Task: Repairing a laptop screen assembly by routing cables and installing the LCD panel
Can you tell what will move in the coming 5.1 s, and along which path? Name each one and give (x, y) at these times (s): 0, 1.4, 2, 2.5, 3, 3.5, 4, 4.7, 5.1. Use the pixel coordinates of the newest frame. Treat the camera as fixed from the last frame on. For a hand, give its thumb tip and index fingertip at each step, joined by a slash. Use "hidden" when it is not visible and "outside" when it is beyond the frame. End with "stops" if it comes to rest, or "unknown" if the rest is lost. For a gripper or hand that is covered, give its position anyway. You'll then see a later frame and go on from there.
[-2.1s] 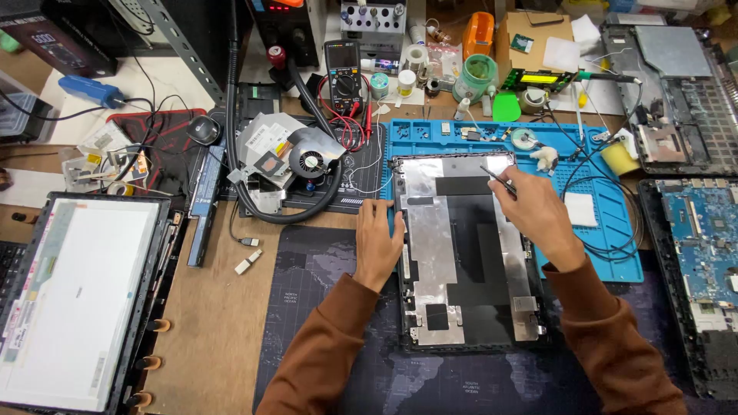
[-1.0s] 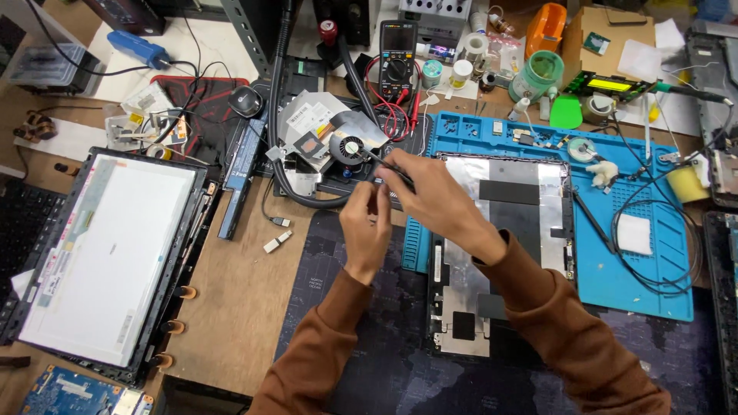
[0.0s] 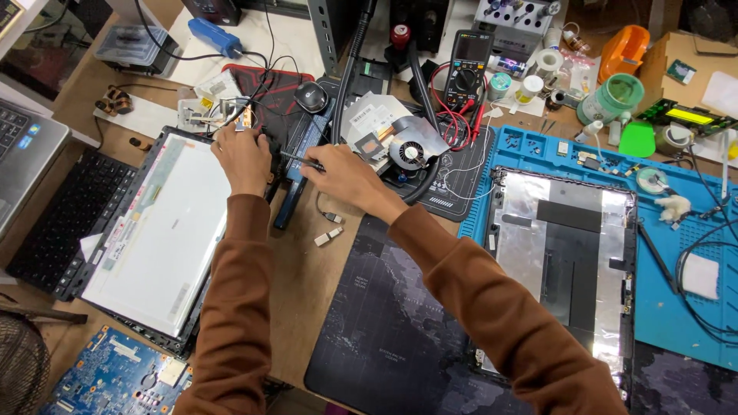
black metal tweezers: (303, 161) (362, 135) (550, 150) (661, 208) (653, 243) (652, 244) (722, 238) (720, 267) (711, 268)
laptop display ribbon cable: (236, 120) (261, 89) (440, 158) (605, 227) (566, 237) (558, 234) (544, 233) (544, 233) (551, 234)
left hand: (262, 137)/(256, 135) (265, 111)/(265, 83) (445, 141)/(464, 125) (569, 191)/(586, 179) (545, 197)/(551, 190) (527, 201)/(526, 191) (612, 259)/(614, 251) (622, 258)/(620, 258) (629, 257)/(626, 257)
right hand: (306, 167)/(311, 178) (351, 140)/(350, 141) (532, 157)/(522, 158) (624, 220)/(621, 189) (624, 257)/(618, 257) (630, 256)/(617, 250) (712, 240)/(711, 213) (721, 264)/(727, 262) (713, 265)/(721, 263)

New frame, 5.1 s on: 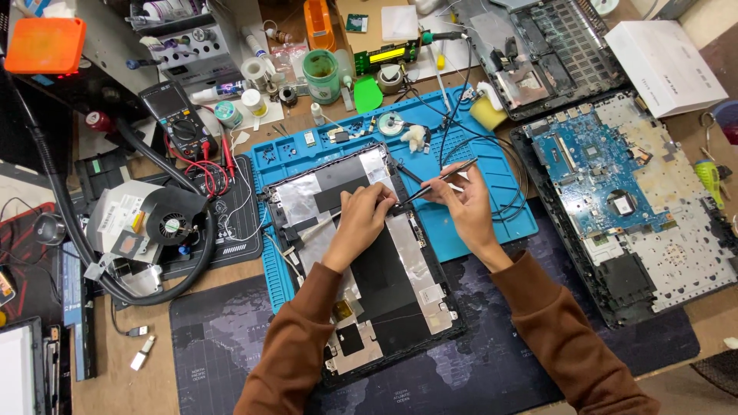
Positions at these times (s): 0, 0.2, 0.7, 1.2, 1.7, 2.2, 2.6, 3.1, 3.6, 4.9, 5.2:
black metal tweezers: (438, 181) (440, 181) (447, 184) (448, 185) (448, 186) (449, 188) (449, 189) (450, 189) (450, 189) (452, 187) (455, 200)
left hand: (394, 203)/(394, 204) (397, 203)/(396, 204) (406, 220)/(402, 212) (406, 218)/(401, 215) (405, 217)/(401, 214) (406, 218)/(402, 215) (404, 218)/(402, 215) (404, 218)/(402, 214) (406, 217)/(403, 217) (408, 217)/(404, 215) (380, 219)/(377, 205)
right hand: (436, 179)/(443, 173) (436, 181)/(443, 175) (441, 182)/(451, 177) (440, 183)/(448, 179) (442, 184)/(449, 179) (442, 187)/(451, 183) (442, 186)/(451, 184) (443, 187)/(452, 185) (443, 186)/(451, 184) (447, 182)/(455, 180) (456, 172)/(445, 174)

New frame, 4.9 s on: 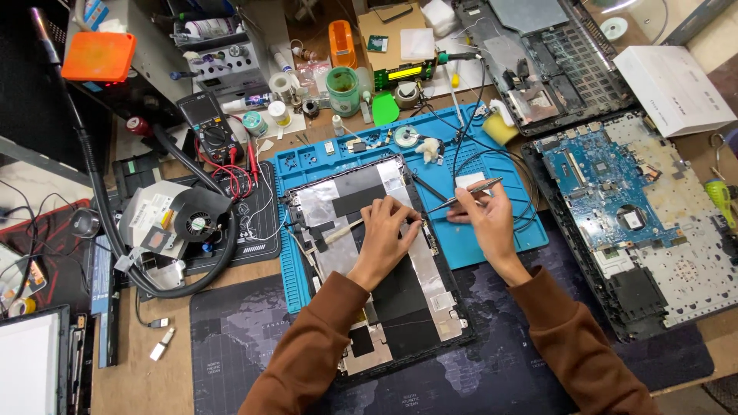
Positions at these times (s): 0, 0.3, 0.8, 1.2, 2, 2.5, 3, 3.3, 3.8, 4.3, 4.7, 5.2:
black metal tweezers: (464, 196) (466, 209) (435, 200) (431, 198) (433, 198) (439, 190) (430, 193) stops
left hand: (420, 223)/(416, 221) (393, 224)/(391, 211) (399, 224)/(397, 223) (401, 223)/(400, 220) (402, 220)/(401, 218) (402, 221)/(402, 219) (401, 222)/(402, 220) (405, 220)/(404, 220) (400, 221)/(401, 220) (405, 225)/(410, 216) (394, 232)/(403, 221) (397, 236)/(413, 220)
right hand: (459, 191)/(467, 190) (467, 182)/(456, 183) (424, 211)/(423, 209) (421, 216)/(421, 213) (422, 213)/(425, 214) (425, 206)/(427, 201) (422, 212)/(425, 203) (421, 214)/(423, 206) stops

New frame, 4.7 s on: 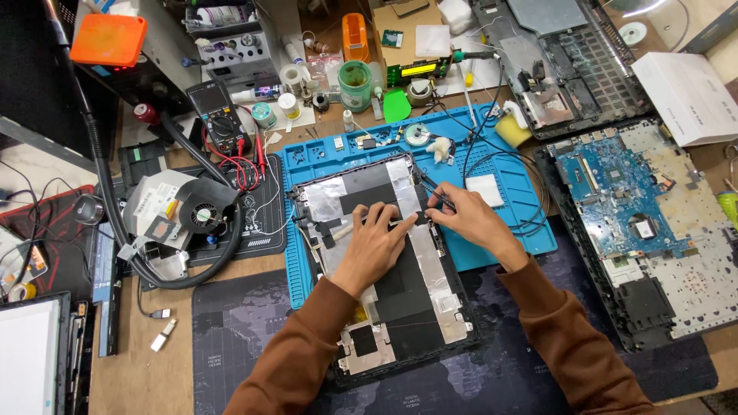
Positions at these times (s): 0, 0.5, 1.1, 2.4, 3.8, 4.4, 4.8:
black metal tweezers: (439, 197) (438, 197) (437, 197) (395, 236) (388, 225) stops
laptop display ribbon cable: (344, 232) (343, 231) (347, 223) (352, 214) stops
left hand: (402, 231)/(412, 220) (405, 236)/(422, 220) (353, 229)/(355, 215) (360, 208)/(368, 202) (357, 219)/(368, 210) stops
right hand: (430, 214)/(432, 208) (431, 214)/(431, 208) (433, 216)/(431, 209) (407, 240)/(391, 228) (381, 230)/(373, 202) (377, 246)/(380, 220) (380, 245)/(383, 218)

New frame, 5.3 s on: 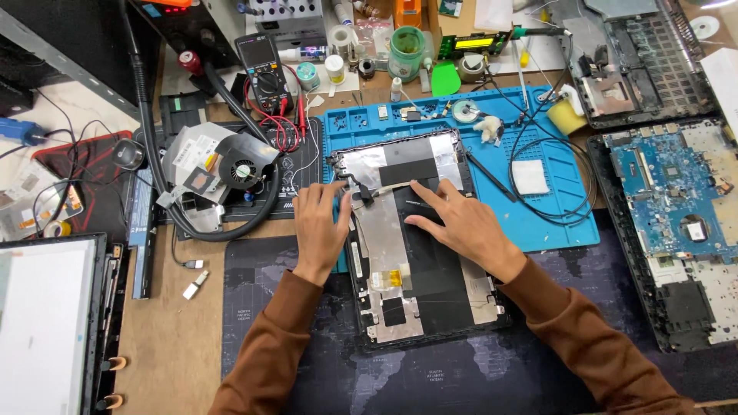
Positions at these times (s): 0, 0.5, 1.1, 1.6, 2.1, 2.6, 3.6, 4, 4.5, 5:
black metal tweezers: (422, 205) (403, 206) (401, 206) (405, 208) (399, 208) (391, 206) (392, 208) (389, 209) (409, 168) (404, 137)
left hand: (346, 195)/(345, 187) (350, 198)/(340, 199) (348, 189)/(347, 191) (352, 190)/(349, 182) (352, 194)/(351, 185) (353, 193)/(350, 183) (325, 194)/(326, 181) (328, 200)/(332, 193) (346, 185)/(331, 184) (355, 194)/(329, 184)
right hand: (412, 214)/(411, 184) (391, 219)/(388, 189) (389, 219)/(382, 189) (386, 219)/(382, 190) (383, 220)/(374, 190) (378, 223)/(370, 193) (380, 225)/(366, 200) (379, 225)/(359, 200) (398, 180)/(390, 153) (399, 152)/(402, 137)

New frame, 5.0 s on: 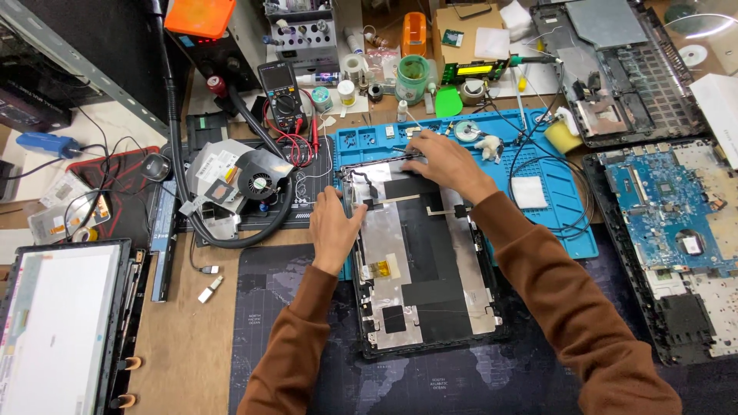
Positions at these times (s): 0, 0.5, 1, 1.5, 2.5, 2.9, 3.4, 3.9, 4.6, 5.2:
black laptop lid with foil lining: (422, 254) (424, 246) (359, 245) (367, 264) stops
black metal tweezers: (409, 154) (422, 138) (472, 199) (449, 186) (443, 176) (439, 178) (437, 180) (434, 182) (421, 187) (452, 173)
laptop display ribbon cable: (387, 201) (393, 195) (400, 212) (407, 230) (411, 226) (412, 230) (411, 230) stops
left hand: (363, 207)/(339, 197) (370, 202)/(346, 186) (389, 187)/(400, 162) (400, 204)/(404, 187) (407, 197)/(411, 191) (409, 196)/(411, 190) (413, 194)/(414, 191) (414, 196)/(412, 193) (414, 196)/(410, 195) (416, 191)/(416, 193)
right hand: (405, 167)/(408, 154) (415, 159)/(422, 149) (466, 226)/(471, 224) (432, 189)/(442, 195) (440, 188)/(442, 186) (435, 189)/(441, 187) (438, 191)/(443, 192) (434, 188)/(440, 191) (431, 192)/(434, 187) (440, 191)/(445, 186)

